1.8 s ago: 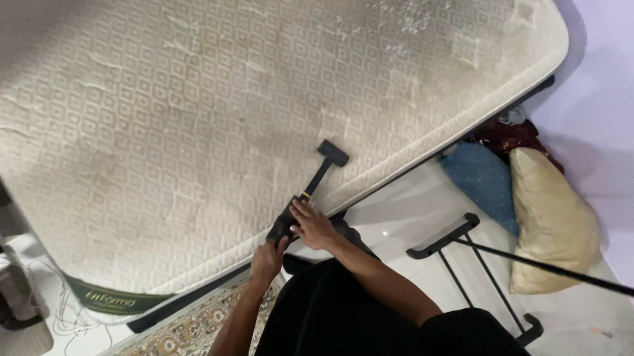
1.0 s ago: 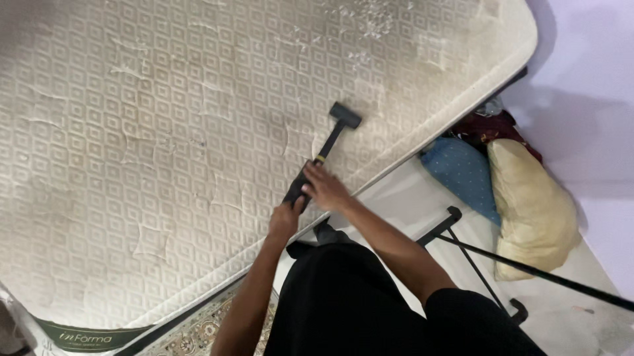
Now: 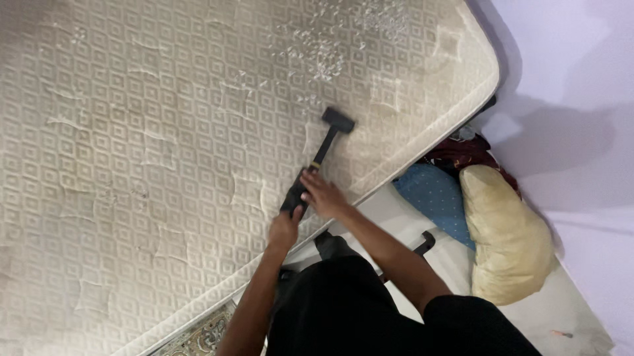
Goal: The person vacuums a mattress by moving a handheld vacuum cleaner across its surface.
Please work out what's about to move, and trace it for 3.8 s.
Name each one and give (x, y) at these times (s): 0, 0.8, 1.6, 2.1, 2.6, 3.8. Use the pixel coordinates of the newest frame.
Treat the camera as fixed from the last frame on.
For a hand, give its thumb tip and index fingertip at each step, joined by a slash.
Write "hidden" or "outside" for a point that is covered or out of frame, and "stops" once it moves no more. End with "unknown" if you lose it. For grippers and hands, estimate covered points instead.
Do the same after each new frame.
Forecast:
black handheld vacuum cleaner: (312, 169) (289, 221) (358, 137) (333, 180) (334, 182) (357, 177)
left hand: (299, 208)/(291, 219) (269, 265)/(261, 276) (341, 169)/(330, 182) (310, 220)/(301, 229) (307, 223)/(296, 231) (335, 212)/(321, 221)
right hand: (303, 196)/(302, 177) (276, 258)/(277, 231) (346, 159)/(349, 142) (321, 210)/(322, 189) (326, 212)/(323, 191) (349, 204)/(349, 182)

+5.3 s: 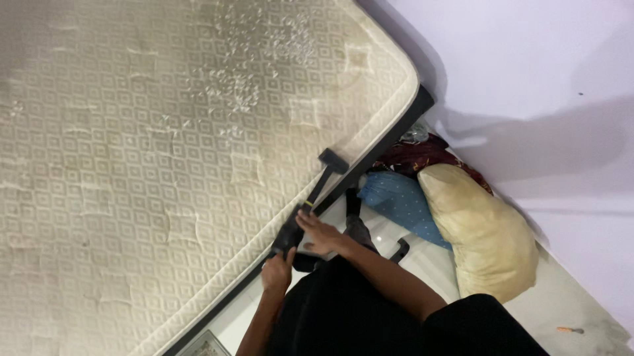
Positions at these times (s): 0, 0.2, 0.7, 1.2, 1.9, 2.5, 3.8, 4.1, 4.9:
black handheld vacuum cleaner: (306, 208) (302, 218) (341, 176) (344, 184) (286, 253) (325, 156) (284, 199) (288, 186) (235, 292)
left hand: (293, 249)/(283, 259) (291, 262)/(282, 275) (336, 212)/(326, 226) (338, 220)/(327, 230) (280, 300)/(274, 312) (318, 190)/(313, 204) (280, 240)/(277, 253) (279, 226)/(278, 233) (227, 354)/outside
right hand: (304, 249)/(297, 215) (306, 259)/(294, 229) (341, 207)/(334, 185) (343, 212)/(338, 190) (294, 290)/(283, 265) (320, 177)/(320, 160) (277, 226)/(279, 206) (280, 210)/(282, 191) (239, 331)/(232, 304)

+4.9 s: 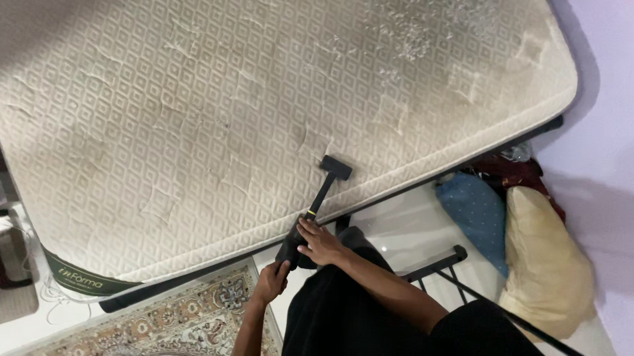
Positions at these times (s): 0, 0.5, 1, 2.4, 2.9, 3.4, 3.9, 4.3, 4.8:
black handheld vacuum cleaner: (309, 216) (340, 168) (327, 189) (317, 176) (266, 247) (279, 197) (277, 198) (230, 261) (230, 241)
left hand: (288, 260)/(288, 273) (325, 205)/(322, 209) (311, 229)/(308, 235) (308, 213)/(307, 222) (253, 296)/(254, 304) (270, 239)/(272, 246) (266, 237)/(269, 245) (209, 308)/(213, 315) (213, 285)/(214, 292)
right hand: (300, 249)/(300, 225) (331, 191)/(332, 174) (319, 216)/(319, 193) (313, 200)/(311, 179) (269, 282)/(262, 254) (280, 225)/(275, 204) (275, 220)/(272, 199) (230, 293)/(226, 263) (233, 272)/(226, 247)

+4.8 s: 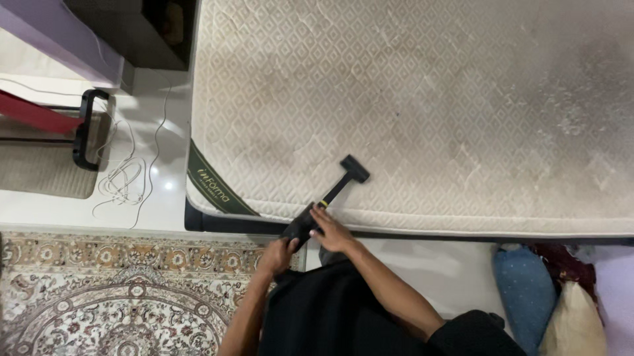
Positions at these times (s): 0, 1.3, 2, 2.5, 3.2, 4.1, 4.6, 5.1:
black handheld vacuum cleaner: (321, 207) (260, 242) (309, 174) (268, 193) (252, 201) (262, 184) (256, 116) (228, 212)
left hand: (296, 239)/(290, 246) (234, 283)/(231, 289) (288, 202)/(284, 212) (239, 229)/(239, 234) (249, 243)/(258, 245) (271, 225)/(278, 216) (255, 148)/(263, 149) (221, 261)/(233, 253)
right hand: (312, 235)/(312, 211) (255, 272)/(255, 245) (299, 193)/(304, 176) (257, 217)/(264, 195) (257, 243)/(263, 240) (271, 223)/(267, 237) (253, 152)/(245, 163) (216, 262)/(215, 273)

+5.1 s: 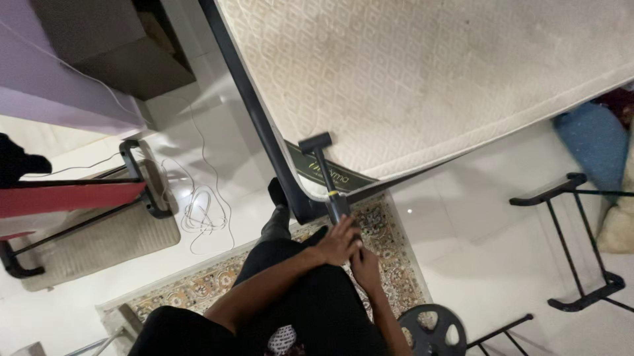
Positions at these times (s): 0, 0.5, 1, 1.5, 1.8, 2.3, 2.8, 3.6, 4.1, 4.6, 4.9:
black handheld vacuum cleaner: (335, 198) (318, 164) (286, 92) (316, 182) (315, 175) (281, 77) (290, 113) (285, 96) (257, 23) (287, 107) (286, 110)
left hand: (359, 243)/(360, 232) (341, 200)/(344, 192) (301, 125)/(308, 123) (332, 230)/(338, 219) (328, 220)/(335, 210) (292, 112)/(299, 108) (303, 156)/(309, 149) (293, 135)/(302, 127) (267, 53)/(274, 49) (292, 149)/(304, 140) (291, 151)/(303, 140)
right hand: (355, 246)/(353, 257) (336, 203)/(338, 214) (299, 129)/(304, 142) (329, 233)/(331, 240) (326, 221)/(327, 229) (289, 115)/(294, 127) (298, 155)/(301, 165) (295, 137)/(297, 151) (266, 60)/(269, 77) (289, 147)/(292, 160) (291, 146)/(294, 159)

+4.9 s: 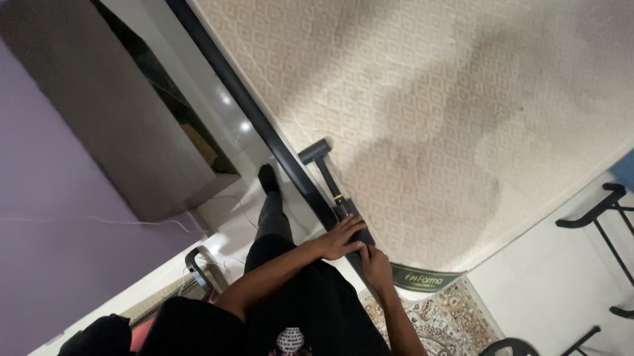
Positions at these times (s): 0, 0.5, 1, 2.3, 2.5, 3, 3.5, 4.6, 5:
black handheld vacuum cleaner: (341, 201) (283, 127) (289, 141) (254, 91) (260, 92) (294, 173) (265, 118) (265, 118) (230, 56)
left hand: (360, 246)/(363, 226) (301, 164)/(304, 149) (308, 182)/(312, 165) (272, 119)/(277, 111) (280, 121)/(285, 113) (310, 216)/(317, 196) (287, 146)/(290, 133) (290, 149)/(290, 138) (252, 85)/(256, 79)
right hand: (363, 245)/(364, 252) (300, 166)/(304, 178) (306, 181)/(309, 191) (273, 124)/(278, 139) (281, 126)/(285, 141) (312, 214)/(314, 223) (286, 151)/(293, 164) (287, 153)/(289, 166) (249, 90)/(255, 108)

